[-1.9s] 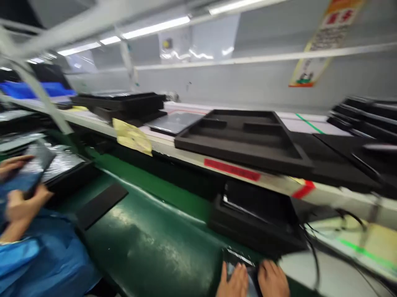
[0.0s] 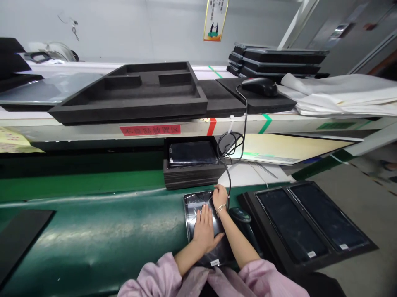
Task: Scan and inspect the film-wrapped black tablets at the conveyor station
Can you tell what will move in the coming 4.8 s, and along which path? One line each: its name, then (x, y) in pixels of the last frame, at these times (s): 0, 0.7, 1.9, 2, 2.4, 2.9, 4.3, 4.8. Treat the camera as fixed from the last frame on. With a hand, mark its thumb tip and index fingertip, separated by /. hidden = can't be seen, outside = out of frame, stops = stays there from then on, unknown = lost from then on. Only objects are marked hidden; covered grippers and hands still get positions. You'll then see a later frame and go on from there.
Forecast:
film-wrapped black tablet: (205, 229) (205, 229) (204, 230) (205, 229) (203, 232) (202, 237) (191, 232) (196, 232)
left hand: (225, 234)/(211, 210) (187, 194)/(188, 194) (164, 225)/(166, 223) (174, 224)/(176, 223) (205, 220)/(202, 203) (196, 202)/(193, 191) (188, 200)/(182, 196) unknown
right hand: (217, 190)/(214, 188) (217, 190)/(213, 188) (210, 187)/(207, 195) (217, 196)/(214, 204) (215, 223)/(212, 219) (198, 202)/(200, 192) (203, 200)/(203, 200) unknown

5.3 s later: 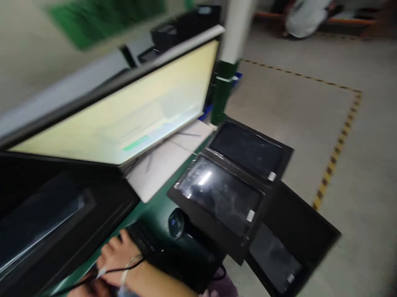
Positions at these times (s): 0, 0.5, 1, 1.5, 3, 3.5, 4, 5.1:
film-wrapped black tablet: (131, 291) (137, 287) (124, 268) (122, 272) (129, 295) (129, 295) (129, 295) hidden
right hand: (99, 265)/(105, 258) (106, 248)/(108, 246) (102, 248)/(111, 238) (113, 262)/(113, 263) (99, 274)/(89, 260) (82, 266)/(99, 250) (69, 259)/(90, 250) (114, 282)/(125, 237)

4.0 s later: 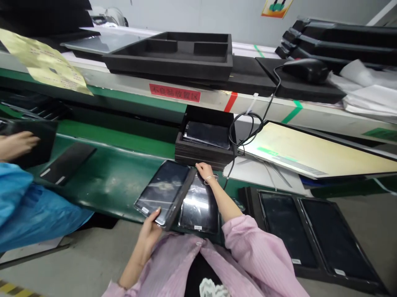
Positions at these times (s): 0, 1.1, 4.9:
film-wrapped black tablet: (163, 191) (201, 197) (201, 202)
left hand: (161, 212)/(160, 208) (190, 204)/(185, 191) outside/(244, 265)
right hand: (195, 162)/(196, 167) (215, 193)/(219, 182) unknown

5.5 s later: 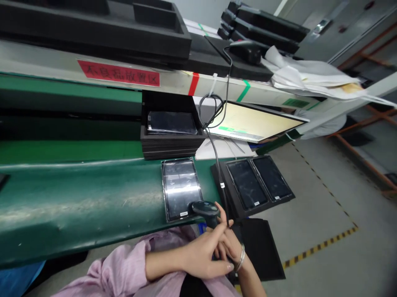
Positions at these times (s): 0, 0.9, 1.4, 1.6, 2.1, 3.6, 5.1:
left hand: (230, 271)/(233, 223) (172, 219)/(180, 196) (171, 221)/(179, 196) (172, 221)/(180, 196) (173, 209)/(181, 195) (168, 223)/(181, 195) (169, 221)/(180, 195)

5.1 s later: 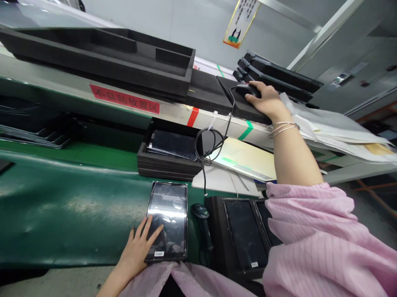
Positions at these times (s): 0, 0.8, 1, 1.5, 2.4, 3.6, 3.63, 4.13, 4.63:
right hand: (246, 97)/(251, 82) (245, 97)/(248, 82) (244, 95)/(248, 81) (245, 95)/(249, 82) (245, 95)/(250, 83) (246, 95)/(253, 79) (247, 95)/(254, 77) (232, 195)/(235, 179) (197, 223)/(203, 217)

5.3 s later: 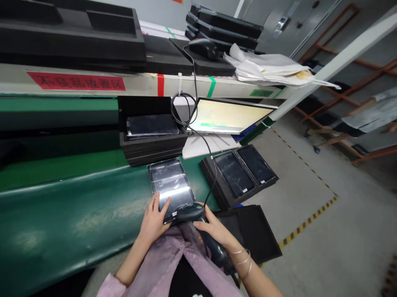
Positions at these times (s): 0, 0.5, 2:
black handheld barcode scanner: (197, 221) (200, 221) (206, 179)
right hand: (194, 222)/(195, 204) (196, 222)/(197, 206) (187, 217)/(188, 191)

